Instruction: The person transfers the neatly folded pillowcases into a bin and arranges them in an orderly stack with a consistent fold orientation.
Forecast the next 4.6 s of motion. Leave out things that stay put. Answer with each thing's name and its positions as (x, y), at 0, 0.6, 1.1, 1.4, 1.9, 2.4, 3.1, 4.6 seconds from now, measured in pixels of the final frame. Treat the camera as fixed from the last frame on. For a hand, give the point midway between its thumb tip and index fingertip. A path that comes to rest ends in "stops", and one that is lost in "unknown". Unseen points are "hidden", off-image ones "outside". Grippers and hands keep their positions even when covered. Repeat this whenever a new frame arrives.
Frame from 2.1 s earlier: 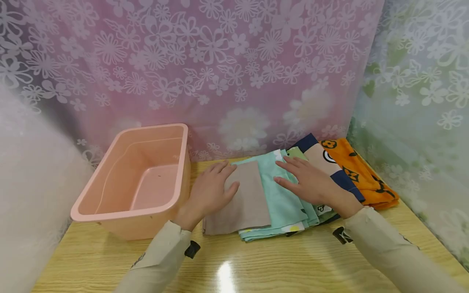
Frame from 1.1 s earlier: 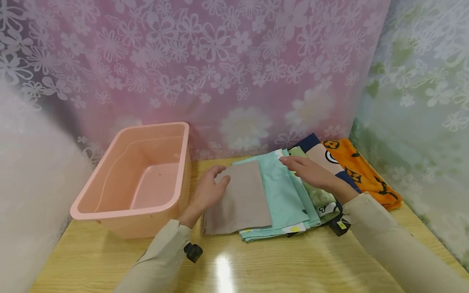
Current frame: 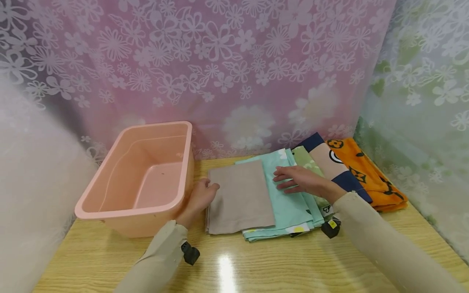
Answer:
folded grey-beige pillowcase: (240, 196) (240, 196) (240, 196) (240, 196) (239, 197) (239, 197) (245, 194) (240, 164)
left hand: (219, 182) (216, 186) (218, 192) (217, 189) (219, 191) (219, 191) (227, 184) (215, 149)
right hand: (280, 172) (276, 179) (272, 182) (269, 185) (266, 187) (264, 186) (268, 179) (272, 139)

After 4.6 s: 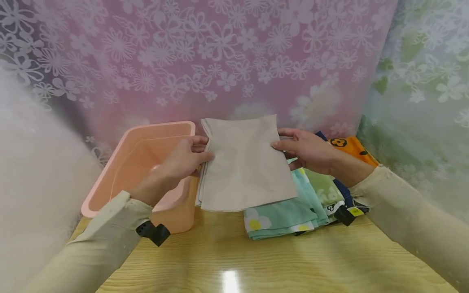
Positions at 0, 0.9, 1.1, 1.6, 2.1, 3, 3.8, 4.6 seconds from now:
folded grey-beige pillowcase: (244, 162) (183, 144) (170, 149) (151, 160) (146, 164) (145, 167) (146, 170) (164, 185)
left hand: (219, 148) (162, 133) (153, 136) (138, 148) (133, 157) (134, 159) (136, 157) (154, 140)
right hand: (276, 137) (214, 123) (201, 127) (182, 141) (176, 145) (178, 151) (174, 154) (202, 135)

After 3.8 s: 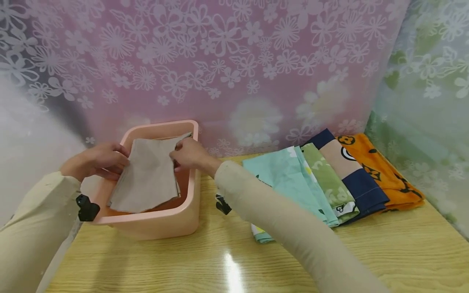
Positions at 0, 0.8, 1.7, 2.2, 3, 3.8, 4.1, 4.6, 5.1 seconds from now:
folded grey-beige pillowcase: (149, 173) (168, 189) stops
left hand: (138, 159) (156, 141) (217, 137) (247, 162) (256, 183) (256, 184) (256, 182) (258, 183) (251, 183)
right hand: (177, 155) (206, 135) (267, 137) (285, 155) (303, 171) (313, 173) (311, 173) (310, 172) (315, 169)

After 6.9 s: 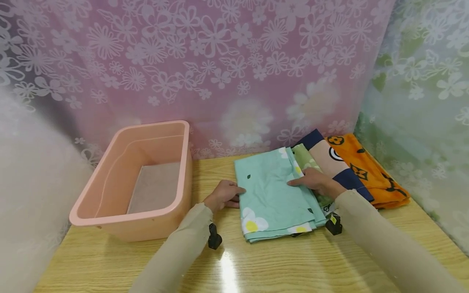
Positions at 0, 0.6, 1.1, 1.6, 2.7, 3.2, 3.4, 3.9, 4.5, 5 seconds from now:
mint daisy-print pillowcase: (276, 194) (276, 194) (277, 189) (284, 182) (273, 163) (259, 158) (257, 150) (239, 141) (203, 140) (169, 153)
left hand: (250, 191) (249, 190) (248, 182) (251, 172) (239, 146) (223, 142) (219, 138) (203, 127) (170, 123) (141, 133)
right hand: (297, 182) (297, 182) (298, 175) (306, 163) (302, 144) (293, 137) (292, 128) (277, 121) (241, 119) (207, 129)

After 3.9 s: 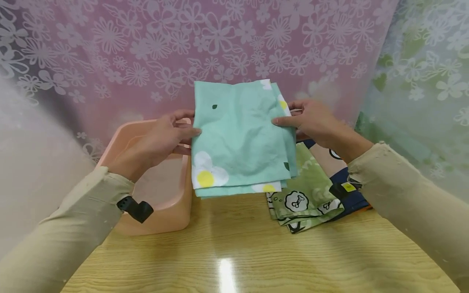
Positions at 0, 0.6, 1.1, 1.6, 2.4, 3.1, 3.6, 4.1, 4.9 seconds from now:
mint daisy-print pillowcase: (241, 138) (205, 136) (170, 147) (146, 160) (138, 163) (138, 165) (136, 165) (137, 165) (141, 173)
left hand: (206, 122) (173, 118) (144, 128) (124, 141) (119, 150) (120, 153) (120, 155) (119, 155) (123, 155)
right hand: (279, 118) (243, 115) (209, 125) (187, 136) (177, 143) (176, 141) (175, 142) stops

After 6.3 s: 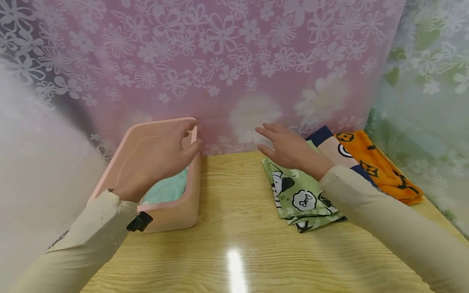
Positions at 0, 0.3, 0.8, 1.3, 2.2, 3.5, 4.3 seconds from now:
left hand: (205, 132) (238, 149) (267, 176) (276, 185) (272, 174) (282, 182) (280, 181)
right hand: (262, 139) (282, 146) (306, 158) (317, 165) (329, 159) (326, 171) (326, 169)

